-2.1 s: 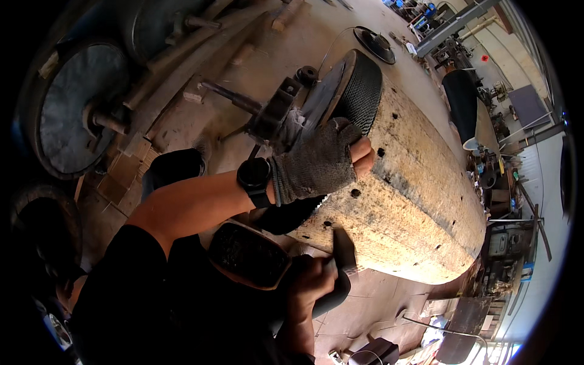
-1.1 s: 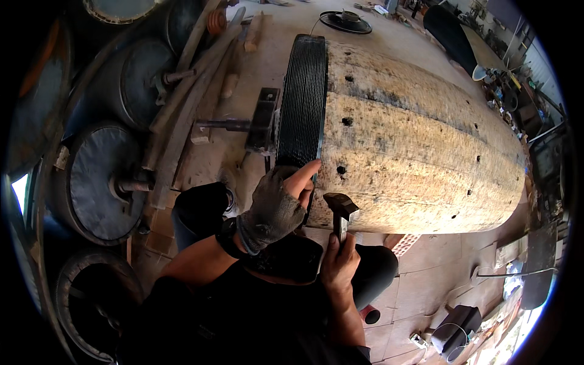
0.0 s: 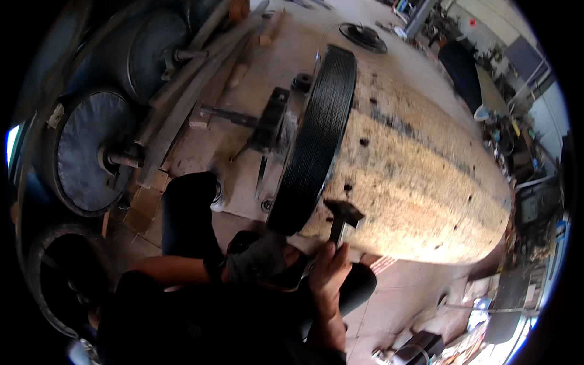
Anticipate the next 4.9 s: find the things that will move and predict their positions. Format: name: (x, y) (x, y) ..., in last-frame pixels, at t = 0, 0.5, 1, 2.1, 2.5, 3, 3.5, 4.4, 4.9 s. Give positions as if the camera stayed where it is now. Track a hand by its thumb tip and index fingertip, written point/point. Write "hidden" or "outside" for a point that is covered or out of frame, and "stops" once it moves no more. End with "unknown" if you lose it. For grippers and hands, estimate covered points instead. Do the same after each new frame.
steel-headed hammer: (343, 218) (383, 275) (346, 219) (361, 242) (354, 274) (329, 245) (330, 245) (340, 258) (353, 267)
large wooden drum with black wound band: (397, 164) (397, 164) (397, 164) (402, 158) (395, 175) (392, 191) stops
left hand: (292, 265)/(298, 252) (289, 282)/(286, 273) (294, 286)/(294, 281) (333, 155)/(344, 140) (331, 136)/(340, 125) (302, 234)/(320, 213) (313, 229)/(333, 201) (279, 291)/(276, 281) (288, 295)/(282, 283)
right hand: (332, 244)/(331, 245) (342, 259)/(337, 253) (333, 243)/(333, 250) (335, 249)/(337, 253) (331, 257)/(335, 256) (315, 266)/(323, 264) (316, 267)/(327, 261) (322, 269)/(327, 267) (323, 274)/(329, 265)

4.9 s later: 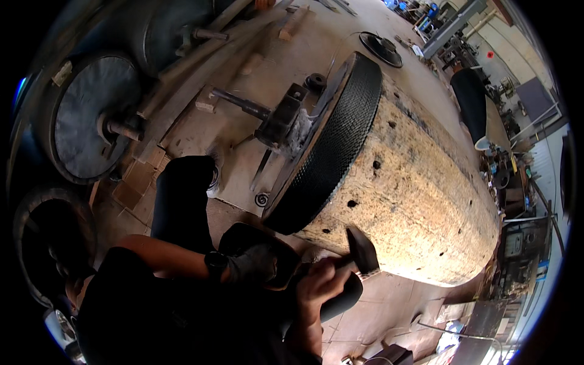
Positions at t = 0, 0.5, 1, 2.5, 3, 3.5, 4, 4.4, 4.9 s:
steel-headed hammer: (359, 254) (353, 233) (346, 235) (328, 239) (327, 237) (329, 244) (348, 270) (342, 250) (343, 256)
large wooden drum with black wound band: (401, 184) (401, 184) (405, 177) (395, 194) stops
left hand: (281, 280)/(275, 267) (296, 243)/(298, 231) (367, 159)/(384, 145) (306, 218)/(330, 211) (309, 221)/(334, 202) (315, 220)/(338, 198) (274, 289)/(266, 268) (277, 289)/(271, 275) (328, 202)/(339, 194)
right hand: (327, 257)/(333, 250) (326, 251)/(331, 253) (330, 257)/(329, 257) (311, 258)/(318, 257) (310, 259)/(318, 258) (313, 260)/(321, 259) (320, 269)/(320, 264) (318, 263)/(319, 263) (319, 272)/(317, 271)

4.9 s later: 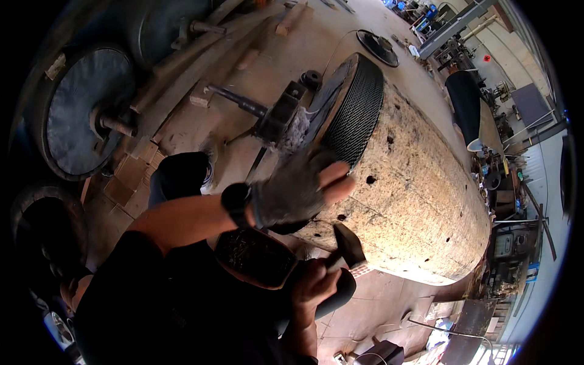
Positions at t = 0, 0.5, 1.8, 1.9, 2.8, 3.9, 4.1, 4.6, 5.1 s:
steel-headed hammer: (347, 249) (355, 285) (317, 243) (319, 242) (327, 242) (334, 267) (326, 244) (335, 294) (308, 251)
large wooden drum with black wound band: (397, 184) (399, 184) (387, 198) (387, 198) (387, 198) (387, 198) (387, 198) (381, 203) (375, 217)
left hand: (336, 192)/(349, 184) (350, 170)/(364, 161) (301, 231)/(328, 211) (304, 233)/(331, 209) (270, 274)/(276, 263) (278, 251)/(285, 241) (326, 206)/(339, 200) (340, 170)/(371, 163) (288, 236)/(310, 234)
right hand: (323, 266)/(319, 265) (326, 264)/(322, 267) (302, 262)/(311, 260) (301, 263)/(310, 261) (310, 268)/(313, 267) (311, 280)/(313, 280) (314, 267)/(316, 271) (309, 276)/(308, 272) (292, 268)/(296, 274)

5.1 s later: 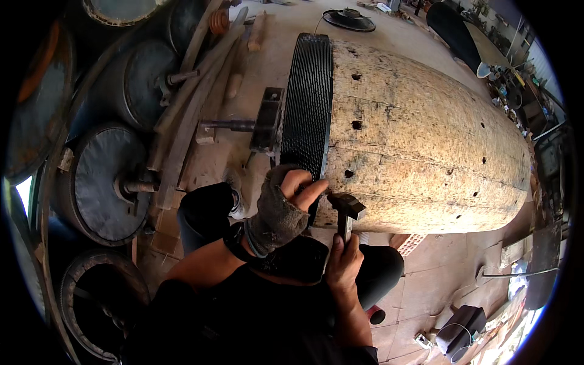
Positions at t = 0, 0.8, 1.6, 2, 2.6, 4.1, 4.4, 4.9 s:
steel-headed hammer: (346, 211) (348, 211) (347, 210) (361, 220) (348, 204) (371, 270) (347, 228) (342, 229)
large wooden drum with black wound band: (399, 141) (399, 141) (399, 141) (399, 141) (399, 141) (396, 153) (395, 161) (395, 161)
left hand: (307, 192)/(325, 176) (324, 194)/(338, 158) (308, 259)/(308, 245) (310, 273)/(305, 265) (310, 273)/(309, 268) (323, 130)/(331, 117) (312, 216)/(321, 204) (311, 227)/(322, 201)
right hand: (335, 236)/(342, 242) (337, 239)/(344, 240) (339, 239)/(342, 238) (346, 241)/(343, 244) (341, 235)/(348, 234) (342, 247)/(344, 248) (334, 250)/(343, 248) (332, 254)/(341, 251)

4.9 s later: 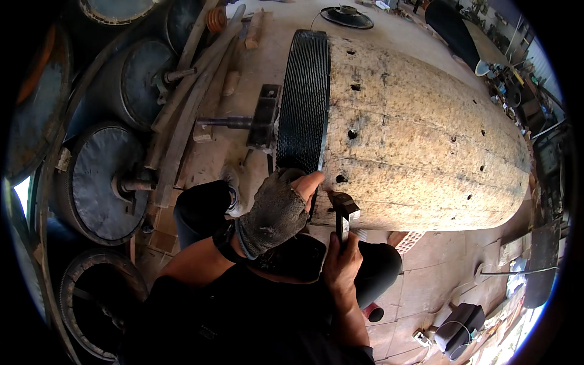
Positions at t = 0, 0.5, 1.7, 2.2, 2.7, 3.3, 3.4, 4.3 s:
steel-headed hammer: (343, 210) (344, 210) (344, 203) (379, 232) (352, 208) (391, 266) (354, 202) (348, 208)
large wooden drum with black wound band: (398, 139) (398, 139) (398, 139) (398, 139) (398, 133) (399, 131) (393, 124) (395, 143)
left hand: (310, 202)/(321, 172) (318, 193)/(330, 165) (308, 266)/(301, 261) (310, 212)/(308, 205) (339, 137)/(334, 137) (341, 129)/(329, 135) (337, 126)/(326, 132) (329, 114)/(330, 105)
right hand: (333, 237)/(343, 233) (334, 239)/(343, 233) (337, 233)/(339, 234) (345, 243)/(344, 248) (348, 238)/(348, 243) (345, 240)/(348, 244) (341, 232)/(345, 236) (338, 235)/(347, 235)

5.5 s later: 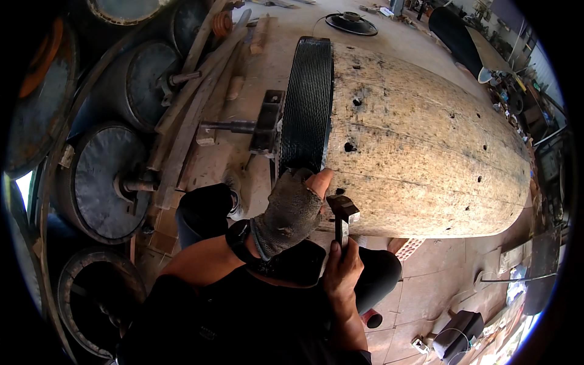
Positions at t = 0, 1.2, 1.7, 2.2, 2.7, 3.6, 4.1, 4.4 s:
steel-headed hammer: (343, 212) (350, 213) (350, 205) (369, 234) (369, 226) (374, 241) (345, 225) (344, 225)
large wooden drum with black wound band: (400, 146) (400, 146) (400, 146) (399, 140) (399, 137) (397, 143) (399, 164) (399, 164)
left hand: (318, 199)/(330, 171) (307, 272)/(299, 263) (307, 273)/(298, 259) (330, 130)/(333, 120) (334, 117)/(341, 99) (328, 101)/(332, 93) (309, 210)/(320, 196) (315, 214)/(331, 189)
right hand: (333, 244)/(342, 239) (341, 240)/(345, 243) (347, 242)/(349, 242) (347, 246)/(349, 252) (346, 241)/(351, 243) (347, 246)/(345, 243) (333, 251)/(342, 247) (333, 251)/(341, 248)

